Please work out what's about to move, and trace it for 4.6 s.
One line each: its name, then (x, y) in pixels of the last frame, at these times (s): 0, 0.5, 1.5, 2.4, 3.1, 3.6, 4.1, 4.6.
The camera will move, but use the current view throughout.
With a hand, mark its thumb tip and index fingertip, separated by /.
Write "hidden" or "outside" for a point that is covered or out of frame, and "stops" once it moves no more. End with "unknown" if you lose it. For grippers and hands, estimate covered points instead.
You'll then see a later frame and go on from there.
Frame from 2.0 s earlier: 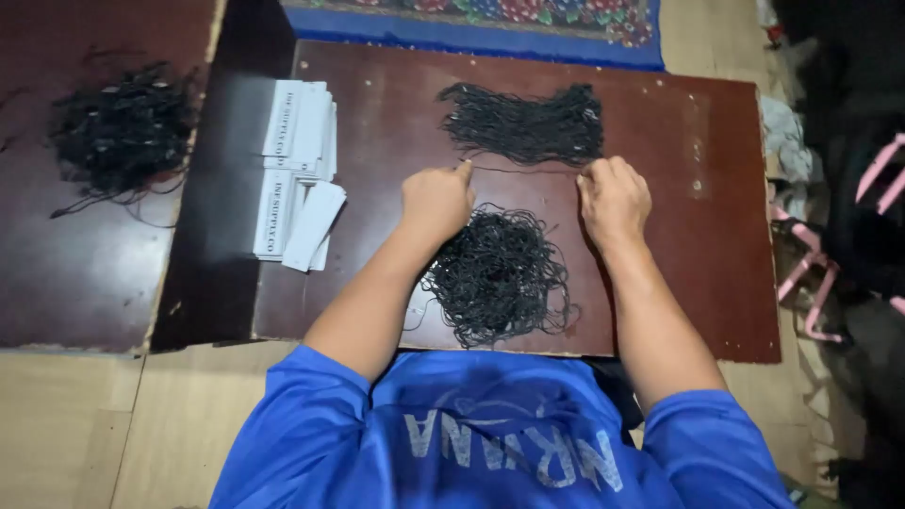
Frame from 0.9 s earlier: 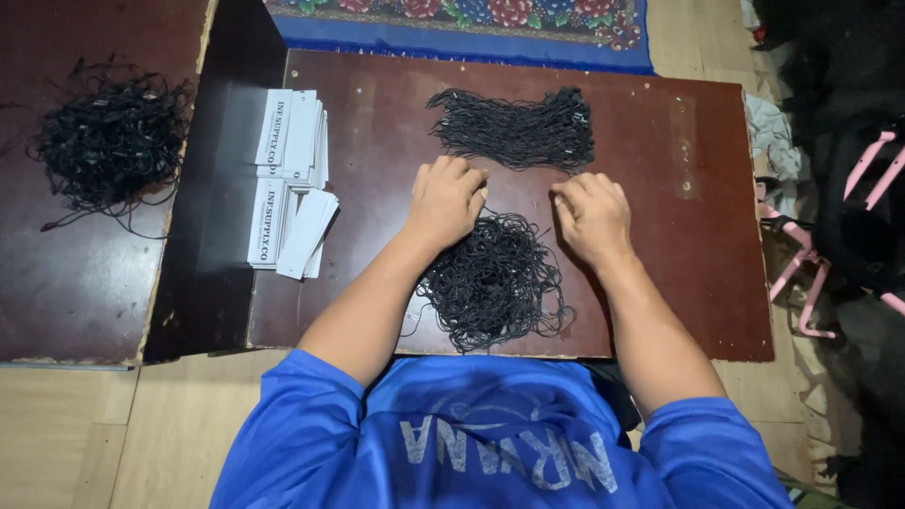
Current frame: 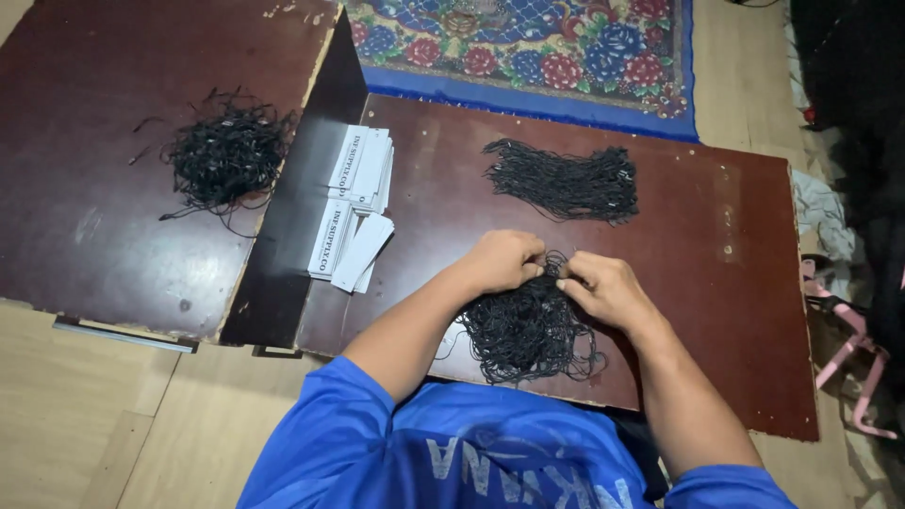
left hand: (540, 272)/(535, 262) (539, 264)/(548, 254) (550, 268)/(549, 261) (542, 261)/(561, 251) (561, 286)/(569, 276) (557, 275)/(559, 278) (567, 286)/(576, 270) (575, 294)/(587, 251)
right hand: (561, 282)/(563, 280) (562, 296)/(568, 285) (577, 268)/(577, 261) (569, 295)/(570, 288) (579, 275)/(573, 270) (588, 262)/(584, 266) (590, 257)/(586, 252) (574, 263)/(576, 263)

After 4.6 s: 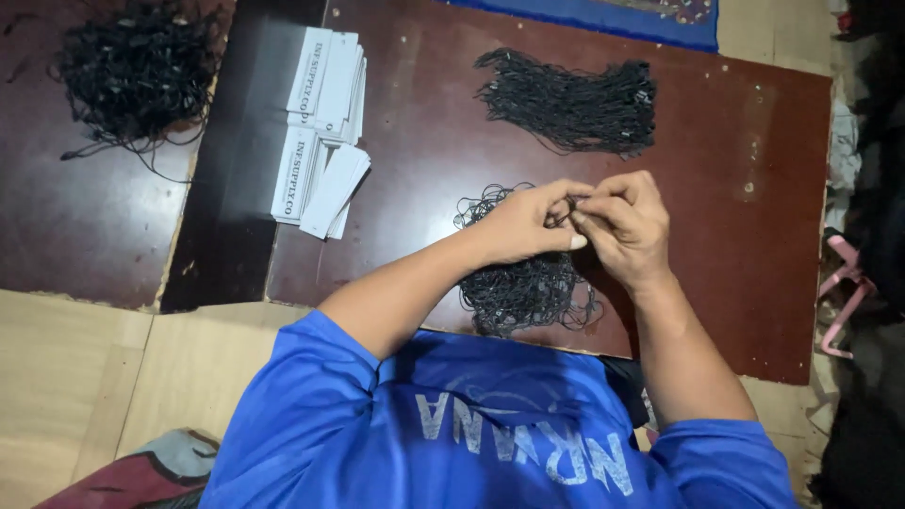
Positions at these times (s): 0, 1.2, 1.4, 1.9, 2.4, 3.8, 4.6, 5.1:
thin black string: hidden hidden hidden hidden hidden hidden (585, 205) (594, 182)
left hand: (577, 242)/(594, 191) (537, 201)/(537, 208) (537, 186)/(534, 197) (580, 223)/(581, 199) (572, 229)/(575, 207) (568, 225)/(560, 227) (560, 188)/(556, 127) (549, 188)/(554, 190)
right hand: (579, 207)/(581, 207) (580, 229)/(575, 220) (581, 229)/(573, 217) (564, 231)/(560, 235) (577, 221)/(574, 214) (569, 219)/(571, 221) (617, 192)/(618, 187) (640, 179)/(640, 176)

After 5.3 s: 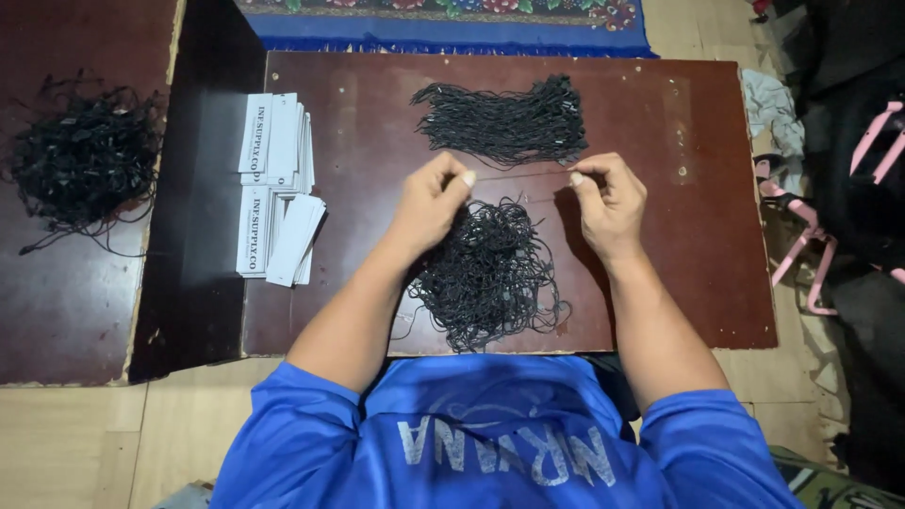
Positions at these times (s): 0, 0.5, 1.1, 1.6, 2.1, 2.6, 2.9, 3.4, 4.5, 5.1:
thin black string: (520, 175) (506, 168) (509, 177) (501, 174) (494, 171) (501, 158) hidden hidden hidden hidden
thin black string: hidden hidden hidden hidden hidden hidden hidden hidden (541, 213) (502, 175)
left hand: (469, 177)/(470, 183) (443, 165)/(438, 164) (456, 177)/(453, 168) (443, 182)/(435, 177) (505, 212)/(513, 192) (513, 203)/(511, 166) (469, 178)/(476, 172) (484, 204)/(487, 199) (519, 240)/(527, 241) (441, 175)/(434, 173)
right hand: (579, 170)/(578, 169) (570, 174)/(568, 168) (578, 178)/(573, 171) (568, 182)/(563, 175) (539, 198)/(528, 193) (530, 194)/(516, 171) (557, 185)/(546, 176) (515, 255)/(524, 250) (560, 185)/(562, 182) (566, 176)/(565, 172)

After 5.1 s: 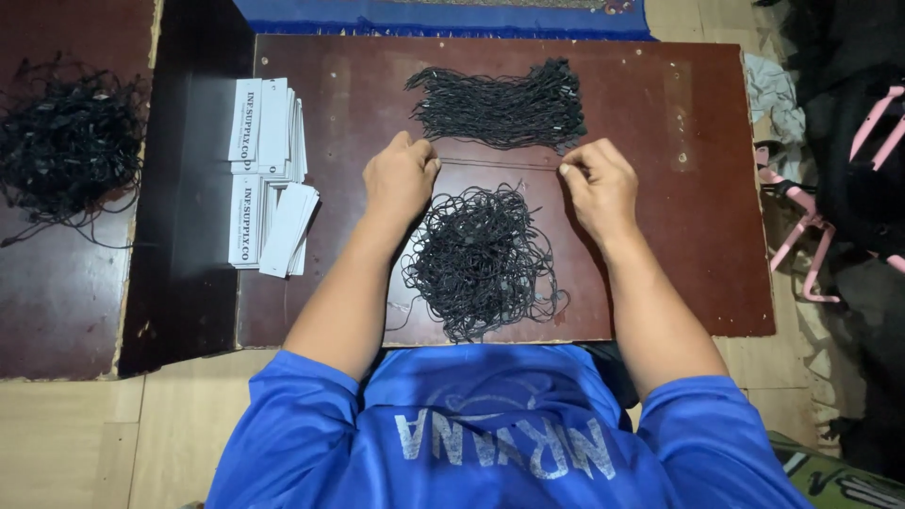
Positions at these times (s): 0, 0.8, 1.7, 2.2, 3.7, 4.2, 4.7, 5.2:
thin black string: hidden hidden hidden hidden hidden (518, 211) (537, 202) (540, 208)
left hand: (437, 164)/(430, 162) (430, 168)/(433, 170) (493, 185)/(486, 160) (466, 167)/(476, 159) (482, 223)/(488, 212) (482, 224)/(494, 212) (488, 242)/(499, 246) (523, 246)/(529, 243)
right hand: (565, 165)/(564, 160) (573, 175)/(563, 170) (525, 185)/(523, 160) (513, 231)/(520, 232) (489, 236)/(493, 233) (526, 207)/(526, 205) (561, 181)/(556, 182) (564, 180)/(563, 172)

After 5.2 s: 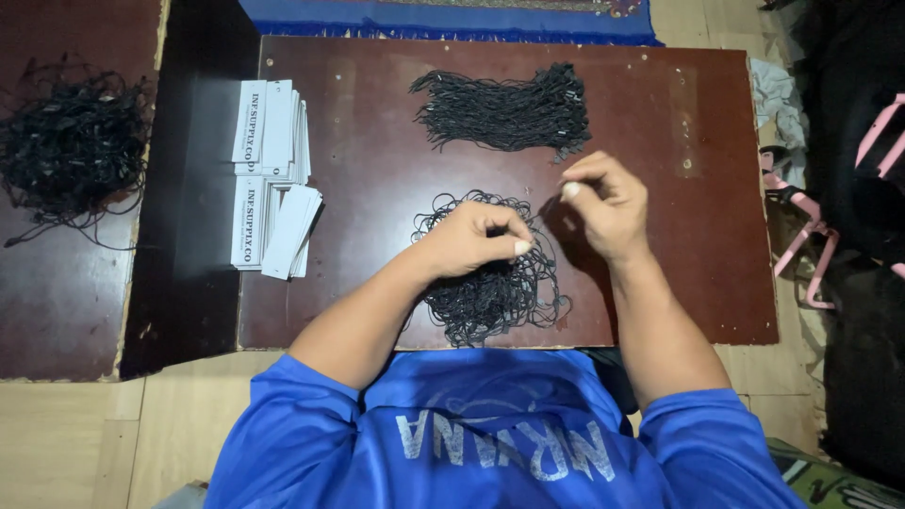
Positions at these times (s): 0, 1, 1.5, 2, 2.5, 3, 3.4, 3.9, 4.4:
thin black string: (544, 211) (503, 175) (503, 171) (508, 170) (508, 155) (509, 152) hidden hidden hidden
left hand: (527, 249)/(533, 246) (450, 173)/(442, 171) (440, 168)/(434, 167) (449, 177)/(449, 182) (455, 179)/(454, 156) (482, 185)/(489, 166) (504, 249)/(497, 221) (481, 228)/(488, 214) (478, 227)/(488, 212)
right hand: (568, 184)/(567, 175) (564, 182)/(553, 169) (566, 177)/(566, 167) (575, 184)/(563, 179) (567, 179)/(563, 160) (550, 183)/(538, 168) (518, 242)/(521, 244) (515, 240)/(520, 237) (519, 243)/(519, 234)

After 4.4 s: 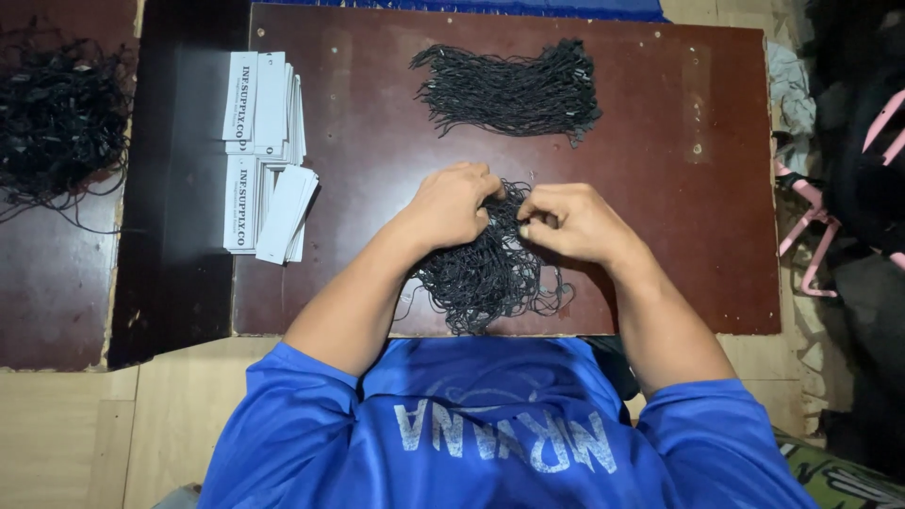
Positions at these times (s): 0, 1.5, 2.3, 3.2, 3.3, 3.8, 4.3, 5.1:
thin black string: hidden hidden hidden hidden hidden hidden (521, 206) (537, 194)
left hand: (481, 213)/(492, 198) (508, 209)/(508, 205) (520, 202)/(513, 180) (519, 203)/(515, 207) (518, 202)/(515, 205) (519, 207)/(512, 214) (516, 205)/(514, 214) (519, 197)/(520, 182)
right hand: (525, 232)/(524, 222) (531, 201)/(526, 196) (539, 214)/(535, 213) (539, 191)/(539, 187) (537, 193)/(536, 189) (525, 202)/(525, 200) (525, 206)/(526, 202) (549, 192)/(548, 186)

